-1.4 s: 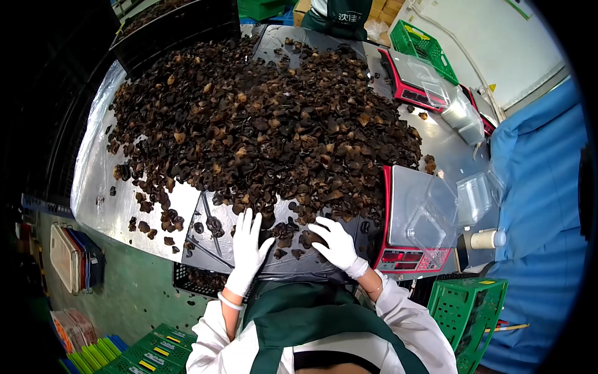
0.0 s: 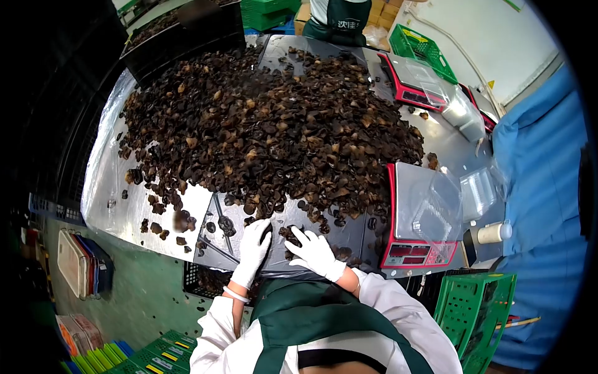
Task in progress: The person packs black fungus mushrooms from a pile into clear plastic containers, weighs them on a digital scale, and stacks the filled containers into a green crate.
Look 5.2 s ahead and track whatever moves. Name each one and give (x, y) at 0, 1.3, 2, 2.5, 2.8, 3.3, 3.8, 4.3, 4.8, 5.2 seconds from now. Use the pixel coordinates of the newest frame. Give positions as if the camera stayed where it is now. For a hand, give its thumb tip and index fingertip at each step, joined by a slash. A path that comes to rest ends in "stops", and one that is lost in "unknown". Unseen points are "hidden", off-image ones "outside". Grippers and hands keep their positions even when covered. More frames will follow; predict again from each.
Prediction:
handful of black fungus: (288, 239) (438, 225) stops
left hand: (270, 234)/(267, 221) (442, 213)/(444, 207) (288, 260)/(284, 249) (307, 263)/(306, 250) (318, 264)/(322, 245) (322, 230)/(326, 207) (308, 262)/(312, 240) (315, 262)/(321, 240) (296, 235)/(293, 222) (325, 208)/(327, 194)
right hand: (292, 261)/(285, 240) (441, 226)/(448, 210) (344, 247)/(339, 234) (295, 275)/(293, 254) (321, 266)/(324, 247) (341, 205)/(346, 173) (337, 257)/(326, 239) (318, 193)/(321, 183) (336, 228)/(336, 212) (354, 235)/(352, 217)

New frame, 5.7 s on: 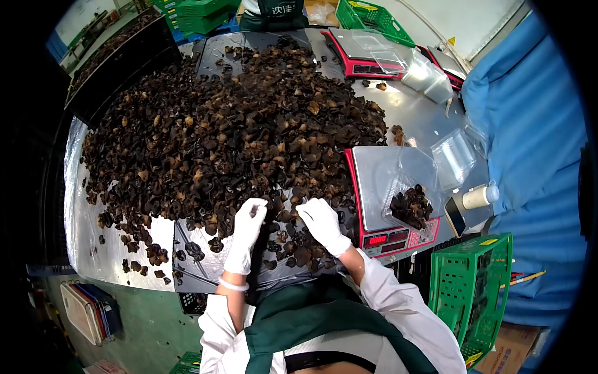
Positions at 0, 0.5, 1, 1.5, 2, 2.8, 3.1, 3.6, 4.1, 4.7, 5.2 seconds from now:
handful of black fungus: (297, 248) (297, 248) (297, 248) hidden hidden (311, 235) (313, 229) (399, 212) (429, 208) hidden hidden
handful of black fungus: hidden hidden hidden hidden hidden (272, 240) (267, 247) (294, 232) (403, 192) hidden hidden
left hand: (264, 209)/(266, 205) (252, 271)/(252, 268) (256, 271)/(254, 268) (257, 270)/(255, 267) (255, 274)/(253, 270) (270, 242)/(271, 235) (256, 233)/(266, 224) (287, 215)/(295, 205) (401, 186)/(402, 174) (275, 248)/(265, 241) (294, 232)/(278, 213)
right hand: (300, 213)/(300, 209) (284, 200)/(286, 197) (263, 210)/(267, 199) (274, 240)/(273, 237) (263, 255)/(258, 237) (314, 229)/(307, 219) (332, 216)/(312, 206) (414, 203)/(400, 192) (431, 212)/(436, 195) (454, 211)/(454, 201) (449, 216)/(448, 206)

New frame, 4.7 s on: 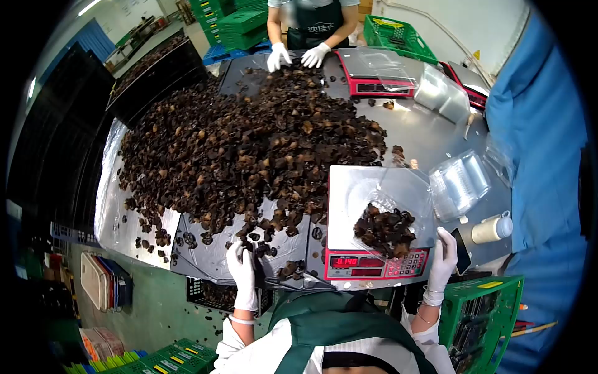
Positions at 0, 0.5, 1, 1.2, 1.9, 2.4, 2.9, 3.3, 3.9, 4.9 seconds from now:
clear plastic clamshell container: (391, 211) (391, 211) (391, 211) (391, 211) (391, 211) (391, 211) (391, 211) (391, 211) (391, 211) (382, 227)
left hand: (249, 249)/(242, 241) (271, 239)/(259, 219) (270, 241)/(269, 231) (257, 226)/(259, 220) (383, 233)/(395, 214) (304, 218)/(306, 209) (330, 247)/(333, 236) (284, 230)/(279, 221) (346, 216)/(349, 207) (336, 227)/(341, 221)
right hand: (438, 243)/(440, 231) (425, 248)/(426, 236) (414, 258)/(416, 248) (424, 268)/(425, 258) (426, 275)/(430, 267) (446, 251)/(450, 237) (444, 237)/(441, 220) (432, 250)/(426, 241) (437, 261)/(431, 252) (413, 240)/(423, 229)

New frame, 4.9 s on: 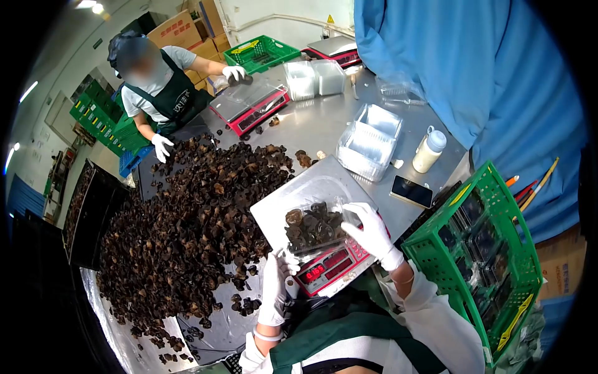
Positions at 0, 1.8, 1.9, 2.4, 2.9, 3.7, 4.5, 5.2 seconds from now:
clear plastic clamshell container: (315, 229) hidden (512, 290) hidden hidden hidden hidden hidden
clear plastic clamshell container: hidden hidden hidden (372, 139) (357, 115) (289, 224) stops
handful of black fungus: hidden hidden hidden hidden (239, 307) (243, 308) (224, 310) (229, 299)

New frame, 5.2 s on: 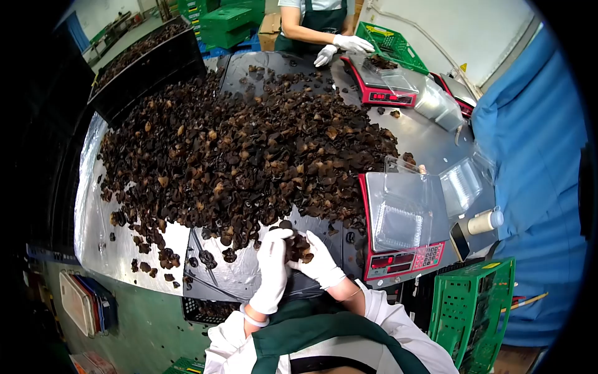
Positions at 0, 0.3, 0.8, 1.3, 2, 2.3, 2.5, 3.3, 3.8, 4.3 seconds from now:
handful of black fungus: (298, 247) (322, 246) (423, 221) (403, 222) stops
left hand: (284, 240)/(288, 234) (324, 270)/(325, 259) (297, 270)/(296, 259) (268, 242)/(267, 232) (276, 224)/(276, 221) (274, 237)/(273, 233) (272, 255)/(271, 246) (267, 277)/(267, 265) (287, 266)/(284, 259) (260, 256)/(264, 249)
right hand: (309, 233)/(293, 231) (328, 228)/(309, 225) (434, 214)/(430, 205) (276, 174)/(284, 135) (293, 211)/(293, 192) (299, 254)/(292, 233) (305, 287)/(298, 278) (319, 264)/(318, 259) (312, 231)/(311, 228) (299, 249)/(297, 237)

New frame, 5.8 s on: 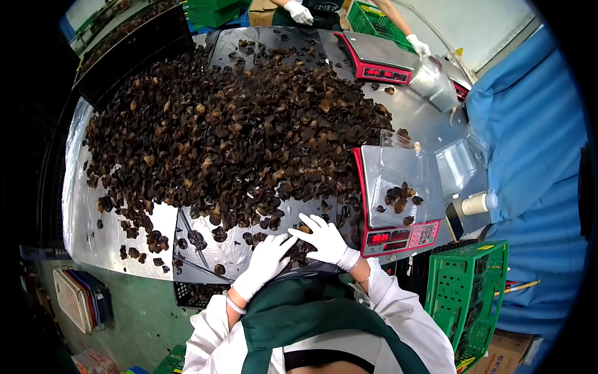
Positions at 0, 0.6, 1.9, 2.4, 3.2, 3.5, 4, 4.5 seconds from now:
handful of black fungus: (297, 249) (295, 229) (403, 202) stops
left hand: (288, 258)/(294, 238) (264, 227)/(273, 219) (273, 262)/(267, 257) (287, 273)/(287, 261) (275, 262)/(276, 244) (229, 237)/(217, 221) (258, 244)/(255, 238) (250, 191)/(241, 163)
right hand: (310, 251)/(292, 230) (323, 215)/(306, 214) (326, 257)/(321, 235) (304, 266)/(296, 244) (271, 211)/(254, 192) (284, 227)/(279, 214) (284, 238)/(282, 226) (283, 237)/(281, 225)

